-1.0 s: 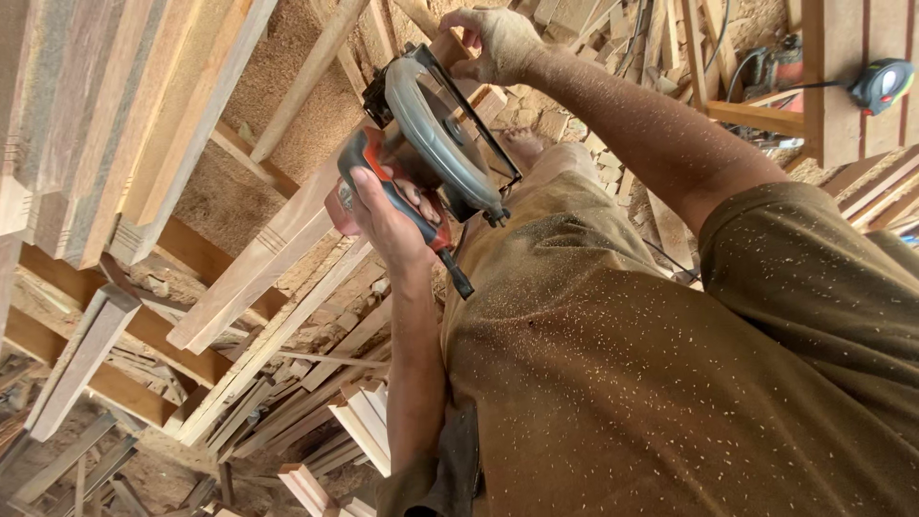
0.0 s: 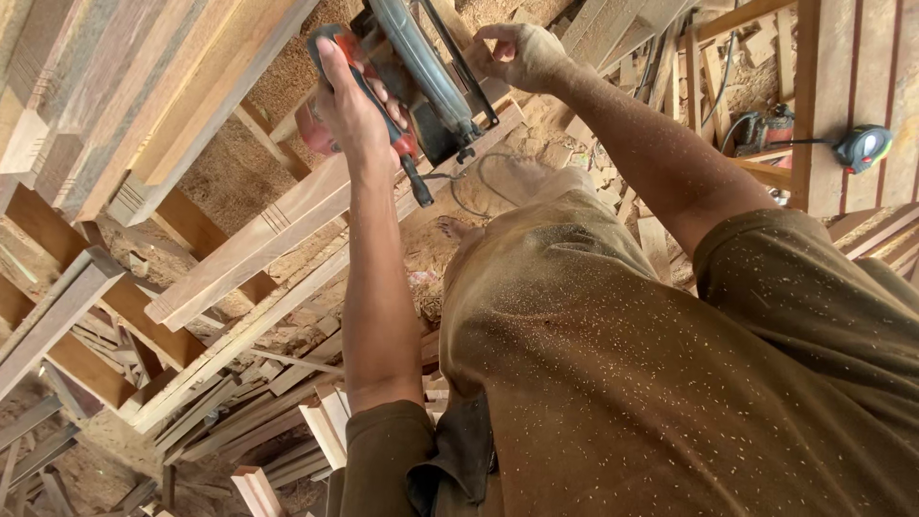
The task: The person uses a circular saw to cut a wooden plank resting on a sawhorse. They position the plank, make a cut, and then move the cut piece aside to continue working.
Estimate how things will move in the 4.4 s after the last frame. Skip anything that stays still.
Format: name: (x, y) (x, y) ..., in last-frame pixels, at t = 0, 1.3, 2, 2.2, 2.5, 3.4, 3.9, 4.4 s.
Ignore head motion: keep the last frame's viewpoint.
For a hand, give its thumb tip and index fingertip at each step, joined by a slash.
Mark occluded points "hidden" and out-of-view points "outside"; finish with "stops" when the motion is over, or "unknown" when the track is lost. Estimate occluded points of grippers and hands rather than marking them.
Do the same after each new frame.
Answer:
red and grey circular saw: (402, 86) (232, 381) (205, 394) (194, 393) (188, 373) (188, 308) (206, 301) (208, 304)
long wooden plank with cut grooves: (309, 201) (267, 203) (321, 130) (327, 106) (326, 106) (357, 97) (342, 104) outside
left hand: (320, 50)/(358, 73) (195, 436)/(212, 400) (183, 448)/(191, 417) (169, 443)/(181, 413) (164, 416)/(183, 391) (172, 332)/(202, 318) (172, 332)/(206, 312) (161, 335)/(192, 318)
right hand: (464, 66)/(465, 34) (351, 196)/(288, 156) (386, 144)/(327, 81) (398, 122)/(335, 52) (383, 122)/(322, 49) (408, 120)/(359, 48) (397, 133)/(347, 59) (63, 391)/(121, 466)

